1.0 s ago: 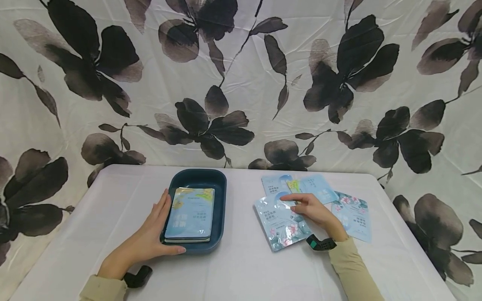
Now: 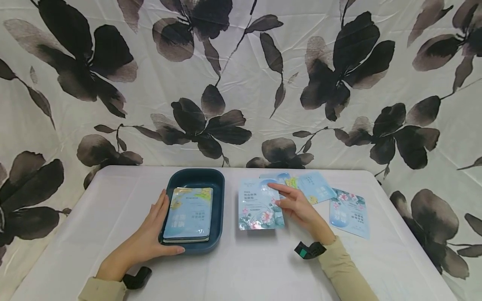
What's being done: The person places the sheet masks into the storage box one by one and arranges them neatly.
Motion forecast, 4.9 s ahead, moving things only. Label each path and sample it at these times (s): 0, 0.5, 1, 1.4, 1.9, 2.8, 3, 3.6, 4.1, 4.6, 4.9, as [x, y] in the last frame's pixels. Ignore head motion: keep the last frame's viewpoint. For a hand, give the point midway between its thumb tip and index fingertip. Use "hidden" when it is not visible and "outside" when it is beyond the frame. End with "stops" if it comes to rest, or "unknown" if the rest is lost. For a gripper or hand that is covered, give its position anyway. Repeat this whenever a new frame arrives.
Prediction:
blue sheet mask with pink flowers: [261, 204] [244, 200] [225, 199] [211, 198] [196, 201] [186, 211] stops
right hand: [265, 193] [253, 191] [234, 189] [220, 187] [206, 189] [192, 200] [192, 200] [195, 194] [211, 186] [247, 176] [268, 178]

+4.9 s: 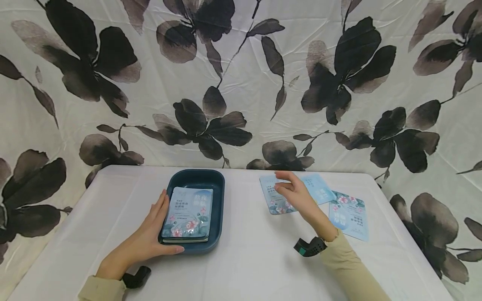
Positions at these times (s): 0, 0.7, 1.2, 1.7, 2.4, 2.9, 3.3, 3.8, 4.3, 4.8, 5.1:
blue sheet mask with pink flowers: [349, 215] [349, 215] [349, 215] [349, 216] [349, 215] [349, 215] [359, 218] [362, 219] [361, 219] [357, 213] [352, 208]
right hand: [268, 179] [331, 181] [354, 191] [347, 203] [344, 209] [340, 207] [351, 210] [356, 209] [356, 208] [350, 202] [345, 198]

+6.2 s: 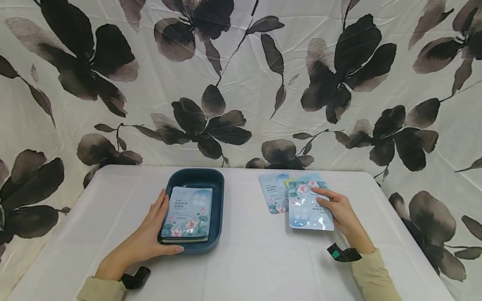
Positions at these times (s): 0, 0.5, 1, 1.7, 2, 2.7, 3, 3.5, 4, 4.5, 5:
blue sheet mask with pink flowers: [310, 205] [289, 205] [273, 201] [247, 197] [230, 194] [196, 197] [187, 203] [185, 207] [185, 209] stops
right hand: [307, 192] [290, 193] [273, 191] [248, 185] [231, 181] [197, 183] [189, 189] [184, 202] [182, 204] [167, 212] [166, 213]

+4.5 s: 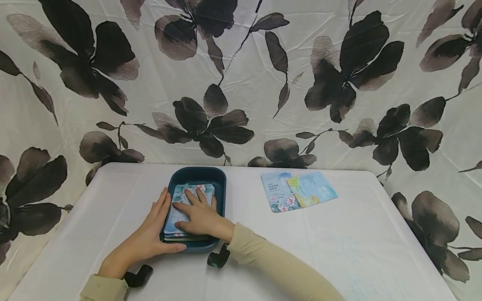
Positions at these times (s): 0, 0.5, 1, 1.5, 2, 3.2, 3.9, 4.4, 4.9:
blue sheet mask with yellow flowers: [312, 190] [312, 190] [312, 190] [312, 190] [312, 190] [312, 190] [313, 192] [313, 202] [305, 210]
right hand: [169, 211] [168, 212] [168, 211] [171, 200] [203, 183] [291, 169] [295, 182] [300, 190] [300, 196]

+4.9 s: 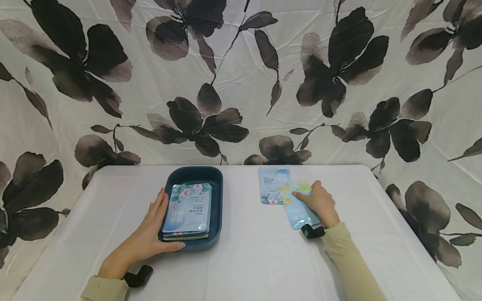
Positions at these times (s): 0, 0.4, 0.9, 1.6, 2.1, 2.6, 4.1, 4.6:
blue sheet mask with yellow flowers: [300, 205] [297, 209] [295, 207] [285, 200] [266, 190] [242, 183] [187, 203] [187, 204]
right hand: [296, 192] [293, 193] [289, 194] [281, 186] [263, 177] [244, 168] [193, 188] [188, 193]

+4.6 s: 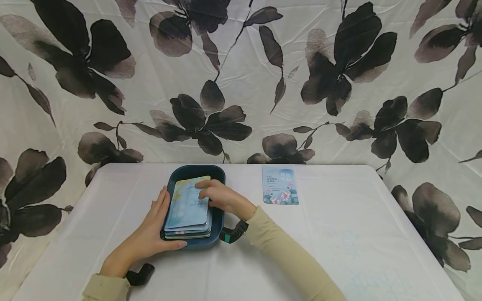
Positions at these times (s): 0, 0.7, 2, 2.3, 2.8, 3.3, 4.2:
blue sheet mask with pink flowers: [279, 186] [279, 186] [279, 186] [279, 186] [279, 186] [276, 187] [274, 199]
right hand: [190, 191] [192, 189] [263, 162] [284, 164] [284, 173] [267, 183] [267, 195]

